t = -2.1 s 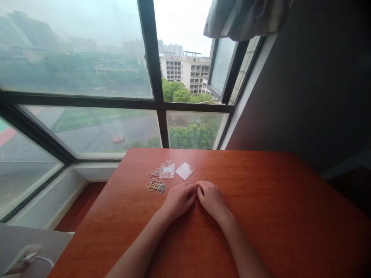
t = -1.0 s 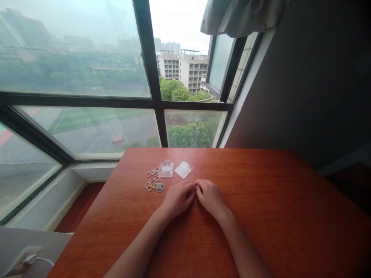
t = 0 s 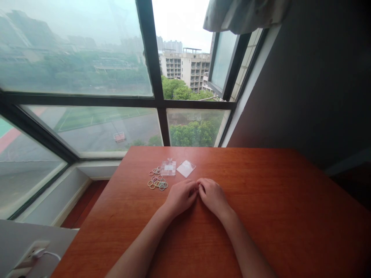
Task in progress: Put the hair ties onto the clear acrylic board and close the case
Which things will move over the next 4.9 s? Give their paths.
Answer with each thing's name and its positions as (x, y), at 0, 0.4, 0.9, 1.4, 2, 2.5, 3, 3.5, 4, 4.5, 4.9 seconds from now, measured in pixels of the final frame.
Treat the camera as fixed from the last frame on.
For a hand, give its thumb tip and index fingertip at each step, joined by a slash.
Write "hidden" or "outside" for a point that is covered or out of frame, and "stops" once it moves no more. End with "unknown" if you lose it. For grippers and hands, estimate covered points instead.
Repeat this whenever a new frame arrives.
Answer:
left hand: (196, 191)/(197, 192) (195, 191)/(197, 193) (195, 191)/(197, 193) (195, 191)/(197, 193) (195, 191)/(197, 193) (195, 191)/(197, 193) (195, 192)/(196, 193) (195, 191)/(197, 193) (195, 191)/(197, 193) (195, 191)/(198, 193) (156, 165)/(159, 163)

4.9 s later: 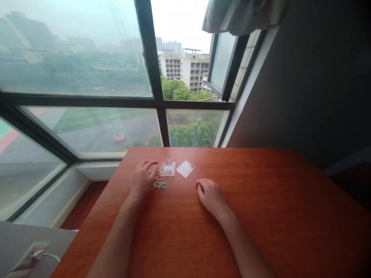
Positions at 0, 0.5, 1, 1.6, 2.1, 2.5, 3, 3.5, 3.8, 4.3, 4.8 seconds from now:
clear acrylic case: (168, 168) (169, 169) (170, 169) (179, 174) (182, 175) (182, 175) (183, 175) (185, 177) (185, 180) stops
clear acrylic lid: (185, 169) (185, 169) (185, 169) (195, 177) (199, 179) stops
bunch of colorful hair ties: (159, 183) (161, 184) (176, 193) (175, 194) (175, 194) (181, 195) (192, 202) stops
yellow hair tie: (149, 184) (149, 184) (149, 184) (149, 184) (149, 184) hidden hidden hidden hidden (167, 200) (182, 202)
left hand: (156, 166)/(158, 164) (158, 180)/(162, 180) (172, 183)/(177, 182) (174, 182)/(177, 182) (158, 185)/(157, 181) (175, 202)/(176, 197) (184, 192)/(187, 189) (179, 187)/(181, 190) (174, 186)/(178, 182) (163, 202)/(166, 201) (180, 186)/(181, 185)
right hand: (200, 186)/(196, 189) (192, 188)/(189, 178) (193, 187)/(190, 179) (199, 184)/(200, 187) (206, 183)/(205, 184) (206, 183)/(203, 179) (206, 183)/(202, 180) (209, 182)/(205, 178) (209, 183)/(205, 177) (211, 180)/(211, 169) (209, 183)/(210, 175)

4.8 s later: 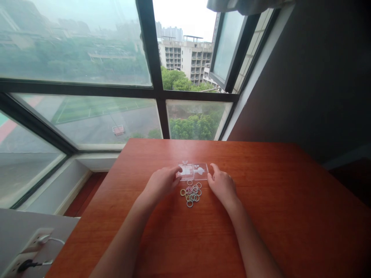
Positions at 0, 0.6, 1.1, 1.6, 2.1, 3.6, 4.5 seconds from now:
pale pink hair tie: hidden hidden hidden hidden hidden (198, 180) (195, 173)
left hand: (180, 177)/(181, 177) (178, 183)/(177, 186) (176, 183)/(175, 188) (179, 182)/(177, 188) (183, 182)/(181, 186) (181, 168)/(182, 168) (190, 172)/(192, 173)
right hand: (209, 175)/(210, 168) (208, 177)/(207, 174) (208, 177)/(207, 175) (204, 180)/(203, 181) (199, 187)/(199, 188) (203, 183)/(202, 183) (201, 176)/(200, 176)

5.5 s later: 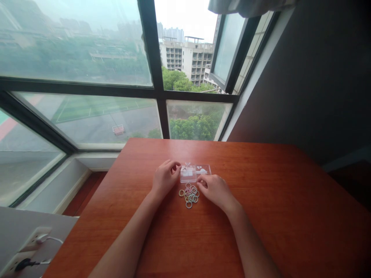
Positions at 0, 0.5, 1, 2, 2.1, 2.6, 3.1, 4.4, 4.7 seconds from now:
pink hair tie: hidden hidden hidden (192, 190) (192, 190) (194, 176) (185, 168) hidden hidden
left hand: (179, 168)/(180, 169) (180, 168)/(181, 169) (182, 173)/(183, 172) (184, 173)/(186, 171) (183, 173)/(185, 171) (191, 176)/(191, 177) (183, 169)/(184, 171) stops
right hand: (200, 184)/(199, 185) (196, 189)/(196, 189) (196, 189)/(197, 189) (196, 189)/(197, 191) (196, 189)/(196, 191) (196, 180)/(196, 180) (195, 183)/(195, 183) (194, 189)/(194, 190) (195, 189)/(195, 191)

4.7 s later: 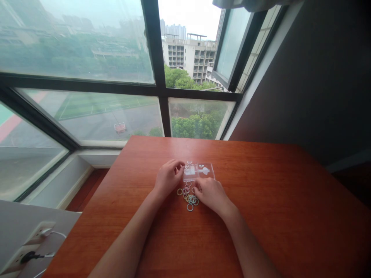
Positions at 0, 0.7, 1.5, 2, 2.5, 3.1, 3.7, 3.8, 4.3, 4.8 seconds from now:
pink hair tie: (193, 189) (196, 176) (188, 167) hidden hidden hidden hidden hidden hidden hidden
pink hair tie: hidden hidden (188, 185) (189, 185) (192, 185) (195, 174) (186, 166) hidden hidden hidden
left hand: (182, 167)/(184, 168) (194, 176)/(194, 177) (186, 169)/(187, 171) (182, 167)/(183, 168) (182, 168)/(184, 169) (192, 172)/(192, 176) (183, 166)/(183, 168) stops
right hand: (196, 187)/(197, 189) (199, 176)/(199, 176) (199, 177)/(197, 178) (195, 187)/(193, 188) (196, 186)/(196, 188) (199, 178)/(196, 178) (194, 187)/(193, 189) (193, 188)/(191, 190) (196, 190)/(194, 192) (190, 191)/(190, 193)

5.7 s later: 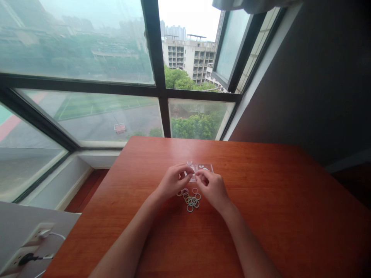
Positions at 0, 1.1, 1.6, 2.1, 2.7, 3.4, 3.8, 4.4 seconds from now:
pink hair tie: (194, 175) (186, 168) hidden hidden hidden hidden hidden hidden
pink hair tie: (195, 191) (195, 191) (194, 190) (196, 176) (187, 165) hidden hidden hidden
pink hair tie: (185, 192) (185, 192) (185, 192) (185, 192) (185, 192) (191, 189) (196, 179) (191, 167)
left hand: (190, 175)/(194, 175) (182, 168)/(184, 169) (183, 169)/(184, 170) (194, 176)/(194, 178) (184, 167)/(186, 167) (183, 168)/(185, 169) (188, 172)/(190, 172) (191, 169)/(191, 168)
right hand: (197, 177)/(195, 178) (198, 184)/(196, 184) (197, 188)/(198, 189) (199, 176)/(199, 177) (193, 186)/(192, 187) (193, 188)/(194, 189) (198, 180)/(197, 180) (198, 181)/(197, 181)

